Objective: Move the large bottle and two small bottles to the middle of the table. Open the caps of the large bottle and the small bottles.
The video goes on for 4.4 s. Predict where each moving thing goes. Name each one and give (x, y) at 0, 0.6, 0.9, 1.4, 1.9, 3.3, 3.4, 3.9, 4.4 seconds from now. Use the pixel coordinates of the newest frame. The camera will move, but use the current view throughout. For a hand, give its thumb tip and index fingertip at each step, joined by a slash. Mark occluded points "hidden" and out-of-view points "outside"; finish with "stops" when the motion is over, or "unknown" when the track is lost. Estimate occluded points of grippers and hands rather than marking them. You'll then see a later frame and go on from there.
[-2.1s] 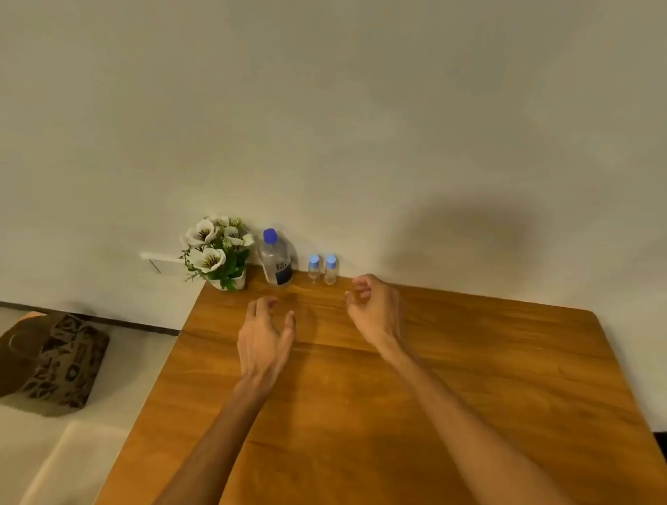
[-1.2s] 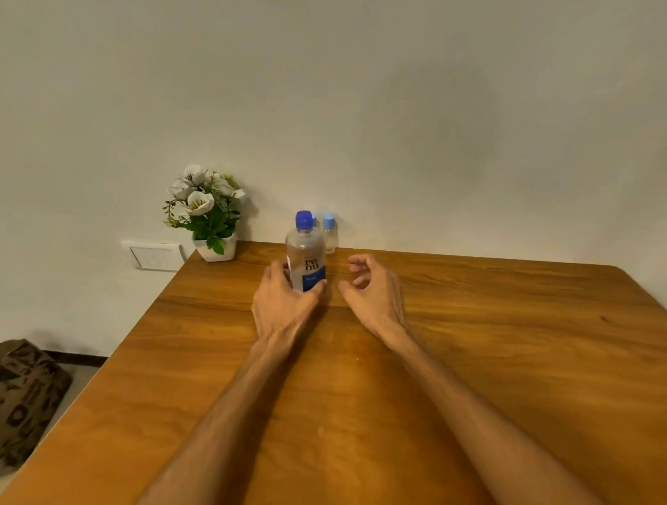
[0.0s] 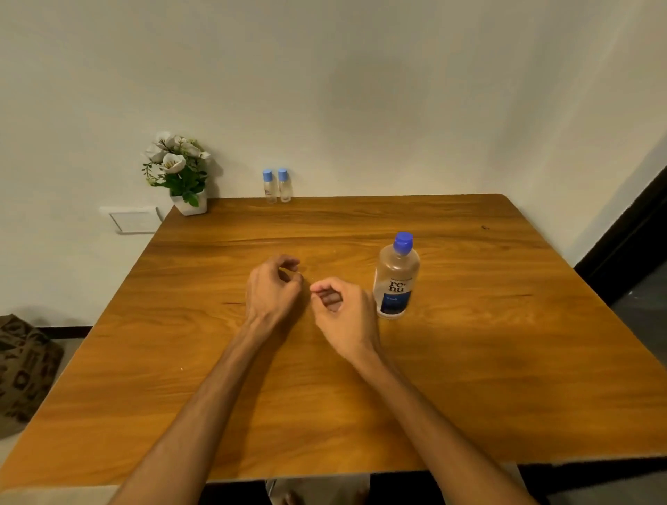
large clear bottle with blue label: (395, 281) (395, 281) (395, 281) (395, 281) (395, 281) (459, 310) (465, 310) (477, 311) (482, 314)
dark blue bottle cap: (403, 243) (403, 243) (403, 243) (403, 243) (403, 243) (441, 242) (437, 254) (416, 308) (426, 316)
small clear bottle: (285, 192) (285, 186) (286, 186) (300, 286) (319, 311) (325, 315) (325, 315) (325, 315) hidden
small clear bottle: (270, 192) (270, 187) (271, 190) (275, 275) (282, 312) (287, 318) stops
small light blue cap: (282, 175) (284, 175) (285, 176) (299, 266) (318, 292) (320, 292) (320, 292) (320, 292) (342, 302)
small light blue cap: (268, 176) (268, 176) (268, 180) (273, 257) (281, 294) stops
left hand: (294, 272)/(295, 259) (272, 183)/(259, 178) (274, 190)/(266, 187) (284, 276)/(273, 263) (294, 313)/(281, 300) (460, 246)/(436, 233) (454, 263)/(434, 248) (429, 315)/(418, 297) (347, 290)/(340, 271)
right hand: (308, 297)/(306, 284) (282, 180)/(295, 179) (285, 188)/(292, 186) (288, 288)/(303, 280) (307, 314)/(322, 297) (438, 322)/(475, 284) (446, 321)/(484, 285) (454, 326)/(498, 289) (381, 337)/(385, 323)

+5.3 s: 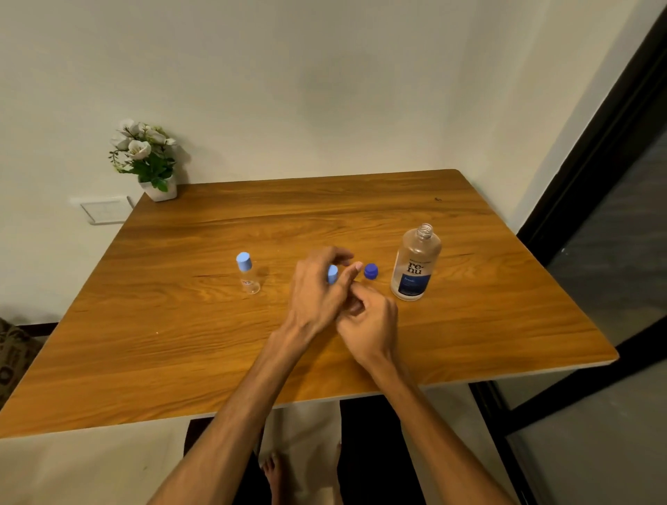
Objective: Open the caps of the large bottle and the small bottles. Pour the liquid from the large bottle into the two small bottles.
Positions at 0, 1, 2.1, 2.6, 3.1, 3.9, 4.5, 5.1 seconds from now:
small clear bottle: (249, 281) (249, 281) (249, 281) (249, 281) (274, 298) (281, 299) (281, 306) (280, 307)
small light blue cap: (332, 274) hidden (317, 279) (316, 282) (316, 282) (316, 282) (316, 282) hidden
small light blue cap: (244, 261) (244, 261) (244, 261) (244, 261) (266, 276) (255, 267) (257, 287) (257, 289)
left hand: (359, 267)/(351, 261) (339, 292)/(328, 262) (322, 285)/(314, 276) (268, 277)/(254, 263) (272, 282)/(266, 265) (262, 268)/(256, 258) (261, 292)/(256, 270) (364, 293)/(340, 264)
right hand: (337, 300)/(337, 299) (336, 287)/(343, 279) (335, 300)/(347, 283) (340, 312)/(340, 304) (265, 307)/(272, 281) (268, 307)/(281, 293) (269, 322)/(289, 293) (415, 274)/(444, 259)

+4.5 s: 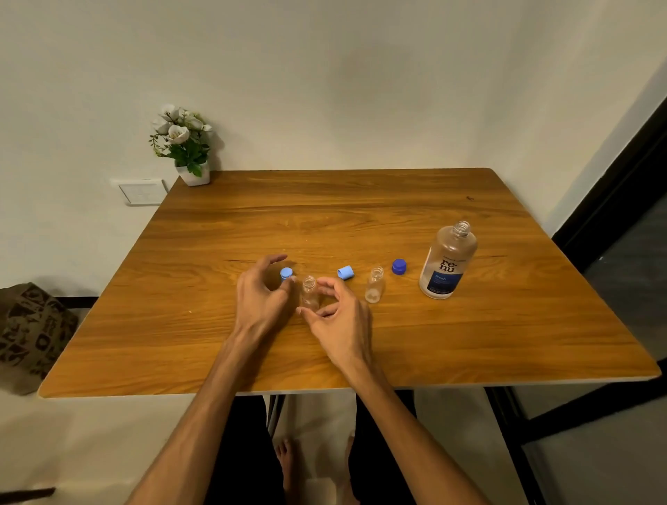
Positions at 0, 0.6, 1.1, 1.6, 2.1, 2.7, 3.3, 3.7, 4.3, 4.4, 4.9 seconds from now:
large clear bottle with blue label: (447, 262) (447, 262) (443, 255) (449, 246) (440, 230) (440, 221) (438, 220) (438, 218) stops
small clear bottle: (374, 286) (374, 286) (375, 278) (384, 273) (378, 272) stops
left hand: (291, 279)/(287, 258) (395, 287)/(372, 256) (397, 279)/(376, 259) (403, 278)/(383, 260) (400, 277)/(377, 256) stops
right hand: (298, 309)/(318, 282) (449, 271)/(481, 258) (420, 268)/(455, 227) (439, 269)/(447, 210) (441, 252)/(433, 196) (441, 243)/(432, 189) (443, 239)/(429, 188) (443, 236)/(429, 185) (444, 233)/(431, 182) stops

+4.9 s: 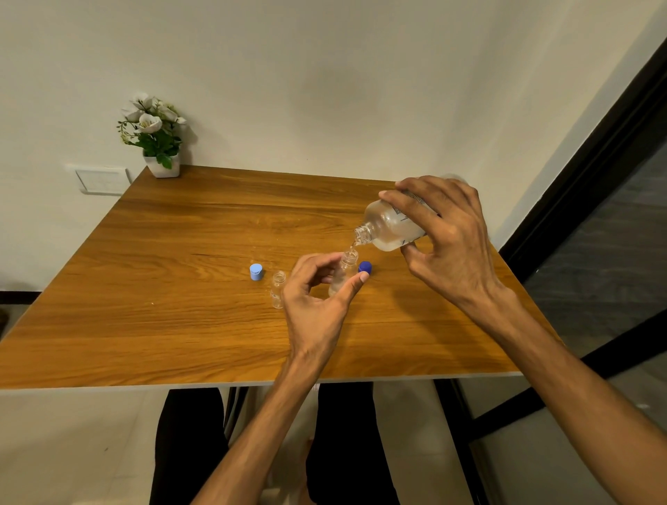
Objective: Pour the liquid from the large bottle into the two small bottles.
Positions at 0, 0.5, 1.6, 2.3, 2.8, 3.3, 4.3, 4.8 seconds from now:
large clear bottle with blue label: (403, 218) (403, 218) (401, 218) (400, 220) (401, 221) (401, 227) (412, 270) (416, 275)
small clear bottle: (344, 270) (343, 271) (343, 272) (343, 272) (344, 273) (345, 275) (367, 277) (369, 281)
left hand: (364, 276)/(344, 255) (363, 276)/(341, 255) (361, 277)/(341, 257) (362, 277)/(341, 258) (363, 278)/(342, 258) (365, 280)/(345, 259) (384, 282)/(365, 266) (383, 291)/(361, 264)
right hand: (406, 233)/(397, 188) (406, 234)/(396, 188) (405, 234)/(393, 188) (404, 236)/(393, 190) (405, 236)/(393, 191) (405, 242)/(391, 198) (389, 277)/(420, 240) (394, 278)/(426, 247)

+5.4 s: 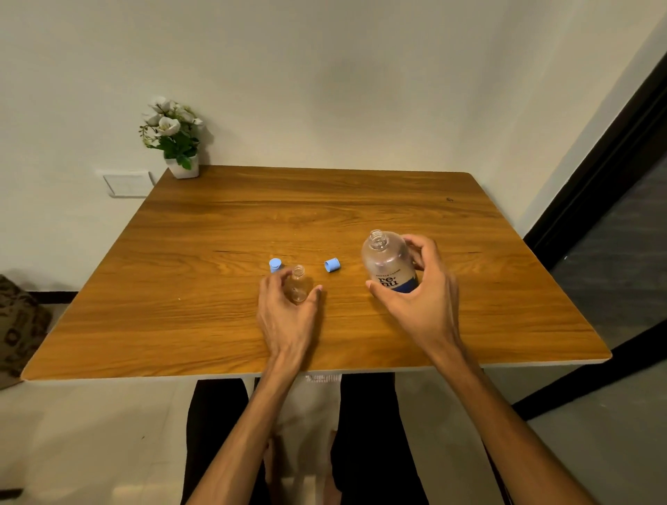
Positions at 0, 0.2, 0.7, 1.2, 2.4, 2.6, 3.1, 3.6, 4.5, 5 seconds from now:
large clear bottle with blue label: (390, 264) (377, 259) (380, 221) (384, 210) (383, 204) (383, 203) (384, 200) (382, 198) stops
small clear bottle: (297, 284) (298, 284) (320, 264) (327, 258) stops
left hand: (319, 287)/(291, 267) (313, 285)/(296, 269) (332, 267)/(314, 252) (340, 263)/(320, 247) stops
right hand: (366, 284)/(399, 238) (363, 284)/(379, 232) (382, 245)/(378, 189) (388, 231)/(375, 178) (388, 222)/(374, 175) (390, 222)/(374, 174) (391, 218)/(372, 173) (392, 214)/(369, 173) (392, 210)/(366, 171) (389, 208)/(364, 171)

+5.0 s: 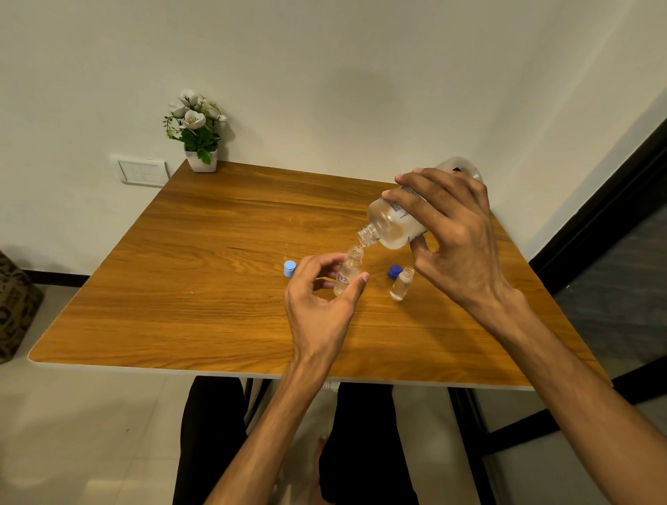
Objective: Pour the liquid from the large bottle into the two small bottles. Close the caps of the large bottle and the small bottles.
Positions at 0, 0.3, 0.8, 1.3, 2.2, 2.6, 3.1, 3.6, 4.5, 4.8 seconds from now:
large clear bottle with blue label: (411, 209) (409, 210) (408, 210) (407, 209) (405, 210) (404, 224) (440, 275) (463, 294) (473, 291) (465, 276)
dark blue bottle cap: (395, 272) (395, 272) (395, 272) (395, 272) (395, 272) (395, 272) (395, 272) (395, 272) (402, 265) (451, 220)
small clear bottle: (349, 270) (349, 270) (349, 270) (348, 271) (349, 271) (348, 270) (348, 278) (338, 282) (349, 289) (349, 289)
left hand: (363, 273)/(345, 258) (363, 274)/(345, 258) (363, 274)/(345, 259) (363, 275)/(346, 259) (363, 275)/(344, 259) (363, 275)/(345, 257) (360, 286)/(344, 268) (351, 290)/(332, 266) (392, 265)/(405, 262) (454, 226)/(446, 219)
right hand: (417, 223)/(399, 185) (415, 222)/(397, 186) (414, 221)/(394, 187) (412, 219)/(393, 188) (409, 219)/(389, 190) (410, 240)/(399, 195) (419, 280)/(460, 243) (443, 295)/(480, 271) (454, 293)/(487, 270) (446, 281)/(481, 253)

